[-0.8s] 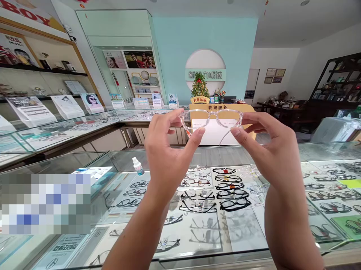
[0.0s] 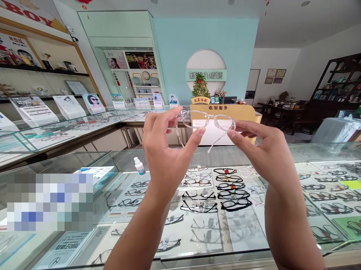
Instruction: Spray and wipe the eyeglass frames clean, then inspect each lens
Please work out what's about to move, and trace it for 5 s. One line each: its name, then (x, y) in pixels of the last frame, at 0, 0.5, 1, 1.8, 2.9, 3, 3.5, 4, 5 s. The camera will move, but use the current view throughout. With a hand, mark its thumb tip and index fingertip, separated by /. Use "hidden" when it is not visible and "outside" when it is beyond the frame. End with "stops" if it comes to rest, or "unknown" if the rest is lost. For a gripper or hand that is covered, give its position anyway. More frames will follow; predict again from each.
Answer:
left hand: (205, 129)/(187, 110) (205, 129)/(187, 108) (206, 130)/(189, 104) (200, 126)/(185, 103) (204, 129)/(175, 106) (204, 129)/(176, 106) (204, 131)/(178, 107) (212, 132)/(186, 111) (208, 133)/(181, 112)
right hand: (228, 132)/(229, 127) (225, 133)/(225, 131) (224, 135)/(223, 133) (228, 127)/(239, 115) (231, 121)/(230, 114) (237, 118)/(233, 115) (240, 115)/(238, 121) (246, 114)/(238, 114) (236, 115)/(234, 124)

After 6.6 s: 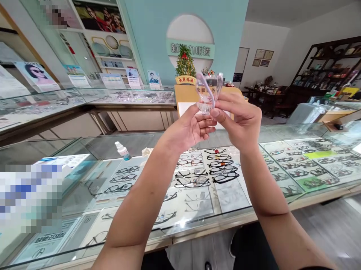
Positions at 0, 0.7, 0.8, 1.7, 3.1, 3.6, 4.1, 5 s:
clear pink eyeglasses with red tag: (208, 93) (247, 160) (249, 162) (246, 158) stops
clear eyeglasses: hidden hidden hidden (236, 151) (236, 151) (221, 154) (206, 138) (199, 142)
left hand: (204, 94)/(213, 117) (191, 113)/(196, 124) (194, 116)/(199, 124) (204, 121)/(201, 123) unknown
right hand: (212, 113)/(203, 106) (241, 150)/(240, 151) (244, 154)/(243, 155) (247, 157)/(245, 157) (239, 143)/(237, 143) (224, 150)/(222, 150) (208, 136)/(205, 134) (203, 150)/(196, 147)

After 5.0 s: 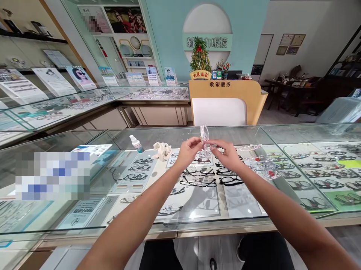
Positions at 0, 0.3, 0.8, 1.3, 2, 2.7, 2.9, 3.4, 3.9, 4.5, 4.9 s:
clear eyeglasses: (205, 140) (209, 143) (209, 144) (212, 142) (211, 142) (211, 139) (217, 139) (225, 137) (228, 136) (228, 140) (218, 140)
small white spray bottle: (136, 144) (136, 144) (136, 144) (136, 144) (136, 144) (136, 144) (136, 144) (135, 143) (137, 135) (191, 142) (195, 144)
left hand: (207, 142)/(204, 144) (210, 143)/(206, 145) (209, 142)/(204, 146) (200, 136)/(197, 139) (201, 135)/(202, 136) (207, 141)/(207, 144) (190, 132)/(187, 133) (142, 141)/(128, 138) (143, 137)/(140, 131) (181, 125)/(194, 145) (198, 135)/(200, 149)
right hand: (210, 148)/(204, 144) (211, 143)/(214, 141) (212, 144)/(212, 147) (217, 141)/(219, 144) (222, 139)/(222, 142) (227, 135)/(226, 135) (231, 131)/(231, 131) (236, 128)/(237, 129) (239, 126)/(237, 129) (229, 131)/(231, 135) (219, 141)/(221, 144)

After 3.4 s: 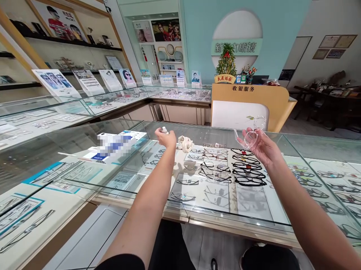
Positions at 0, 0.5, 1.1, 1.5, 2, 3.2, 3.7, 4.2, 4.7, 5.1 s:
clear eyeglasses: (249, 135) (251, 134) (247, 137) (238, 135) (234, 138) (241, 136) (241, 136) (245, 134) (245, 134) (254, 130)
small white spray bottle: (164, 133) (168, 127) (217, 137) (220, 139) (221, 140) (165, 134) (168, 134) stops
cream cleaning cloth: (185, 143) (185, 143) (185, 143) (185, 143) (185, 143) (185, 143) (185, 143) (187, 145) (188, 137) (219, 126)
left hand: (169, 133)/(160, 129) (172, 129)/(170, 124) (209, 121)/(216, 141) (222, 131)/(221, 145) (225, 136)/(221, 146) (170, 133)/(165, 131) (172, 137)/(167, 131) (190, 136)/(181, 133) (187, 128)/(187, 131) (209, 119)/(207, 118)
right hand: (258, 130)/(258, 132) (262, 128)/(259, 131) (251, 132)/(252, 136) (240, 139)/(241, 143) (234, 142)/(236, 145) (242, 137)/(244, 140) (242, 137)/(244, 140) (247, 134)/(248, 138) (247, 134)/(248, 138) (257, 128)/(257, 133)

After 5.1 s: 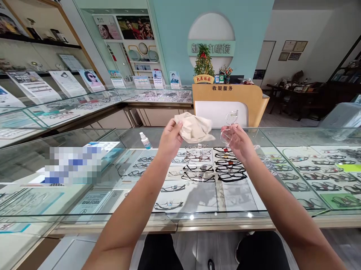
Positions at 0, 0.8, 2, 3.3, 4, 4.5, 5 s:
clear eyeglasses: (230, 127) (219, 132) (204, 128) (208, 146) (210, 149) (210, 149) (208, 146)
cream cleaning cloth: (193, 127) (214, 153) (202, 144) (203, 144) (203, 145) (204, 146) (198, 144)
left hand: (184, 121)/(183, 120) (220, 147)/(213, 141) (207, 136)/(205, 140) (203, 134)/(203, 138) (205, 140)/(204, 141) (203, 137)/(203, 140) (192, 127)/(196, 137)
right hand: (232, 125)/(233, 130) (218, 136)/(219, 139) (205, 150)/(201, 134) (210, 145)/(207, 148) stops

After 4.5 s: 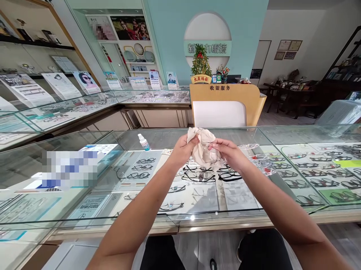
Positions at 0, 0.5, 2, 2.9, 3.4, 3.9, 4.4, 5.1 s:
clear eyeglasses: (210, 149) (207, 146) (208, 136) (216, 134) (211, 142) (210, 95) (212, 83) (214, 81)
cream cleaning cloth: (203, 146) (198, 144) (199, 136) (169, 151) (166, 156) hidden hidden hidden
left hand: (203, 137)/(202, 140) (191, 128)/(195, 137) (207, 143)/(214, 137) (178, 136)/(170, 139) (213, 147)/(205, 129) (209, 104)/(183, 78) (205, 94)/(179, 71) (203, 96)/(183, 73)
right hand: (211, 145)/(209, 149) (210, 145)/(208, 149) (210, 143)/(210, 148) (221, 134)/(218, 139) (218, 143)/(218, 149) (248, 107)/(247, 87) (235, 101)/(245, 71) (239, 96)/(246, 73)

